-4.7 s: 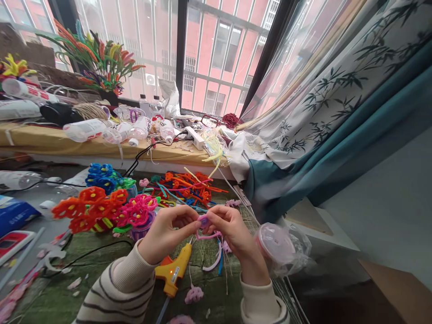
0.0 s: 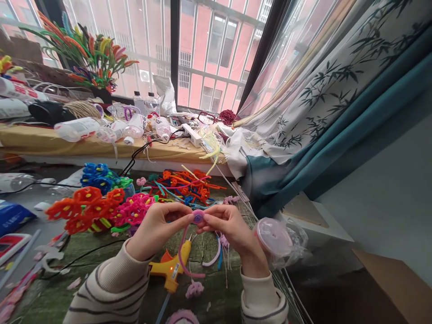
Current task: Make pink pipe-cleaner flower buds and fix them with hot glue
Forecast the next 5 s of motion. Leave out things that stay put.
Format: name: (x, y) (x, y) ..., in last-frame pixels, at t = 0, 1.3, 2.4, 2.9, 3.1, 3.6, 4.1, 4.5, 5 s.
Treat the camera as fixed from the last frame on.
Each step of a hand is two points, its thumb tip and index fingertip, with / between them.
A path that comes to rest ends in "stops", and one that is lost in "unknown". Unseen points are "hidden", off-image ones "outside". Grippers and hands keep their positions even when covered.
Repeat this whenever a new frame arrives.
yellow hot glue gun: (174, 267) (174, 269) (150, 234) (155, 231) (157, 230) stops
left hand: (199, 218)/(197, 222) (146, 269)/(164, 259) (149, 254)/(157, 250) (157, 245)/(165, 244) (160, 244)/(166, 244) (162, 243)/(167, 245) (161, 242)/(166, 247) (160, 241)/(165, 247) (163, 241)/(167, 248)
right hand: (205, 216)/(200, 219) (208, 223)/(210, 223) (202, 215)/(205, 216) stops

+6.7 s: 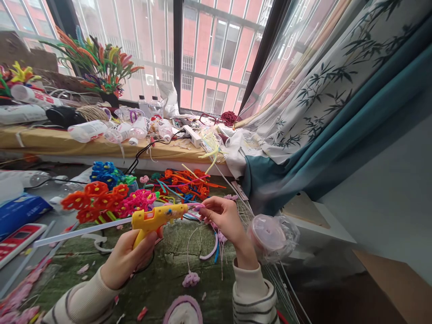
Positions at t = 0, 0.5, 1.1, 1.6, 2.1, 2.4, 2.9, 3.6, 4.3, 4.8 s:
yellow hot glue gun: (155, 220) (153, 221) (168, 258) (170, 265) stops
left hand: (159, 231)/(163, 239) (156, 233)/(161, 240) (153, 263)/(164, 246) (174, 222)/(180, 210) (184, 211)/(185, 214) (185, 212)/(186, 214) (191, 211)/(190, 210) (194, 207)/(191, 204) (198, 202)/(196, 203) (195, 202)/(193, 203)
right hand: (197, 212)/(201, 210) (195, 211)/(200, 211) (200, 207)/(201, 207) (194, 216)/(197, 215) (197, 215)/(201, 215) (198, 214)/(202, 215) (200, 209)/(202, 210) (198, 204)/(203, 209) (204, 198)/(203, 201) (197, 204)/(199, 204)

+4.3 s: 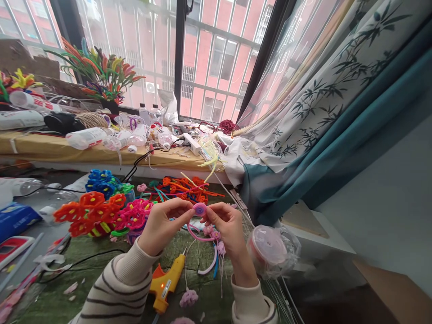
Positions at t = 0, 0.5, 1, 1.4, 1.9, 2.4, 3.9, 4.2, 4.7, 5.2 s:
right hand: (205, 210)/(204, 213) (197, 216)/(200, 215) (200, 217)/(201, 217) (201, 214)/(204, 215) (202, 214)/(203, 216) (202, 217)/(203, 216) (202, 215)/(205, 215) (204, 214)/(205, 215) stops

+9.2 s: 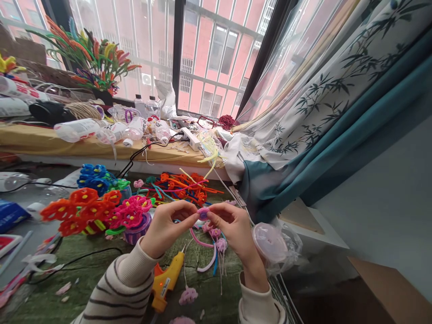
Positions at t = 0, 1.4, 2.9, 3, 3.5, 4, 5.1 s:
pink pipe-cleaner coil with purple center: (203, 214) (200, 217) (198, 219) (197, 219) (190, 226) (197, 221) (200, 216)
yellow hot glue gun: (167, 281) (167, 281) (167, 281) (167, 281) (167, 281) (167, 281) (144, 252)
left hand: (203, 216)/(199, 219) (198, 220)/(196, 223) (198, 219)/(196, 222) (197, 217)/(194, 220) (188, 216)/(187, 219) (119, 299)/(154, 272) (153, 265)/(160, 252)
right hand: (206, 214)/(206, 213) (201, 222)/(200, 219) (198, 226)/(200, 224) (198, 225)/(200, 223) (192, 232)/(193, 228) (198, 229)/(202, 223) (201, 217)/(202, 214)

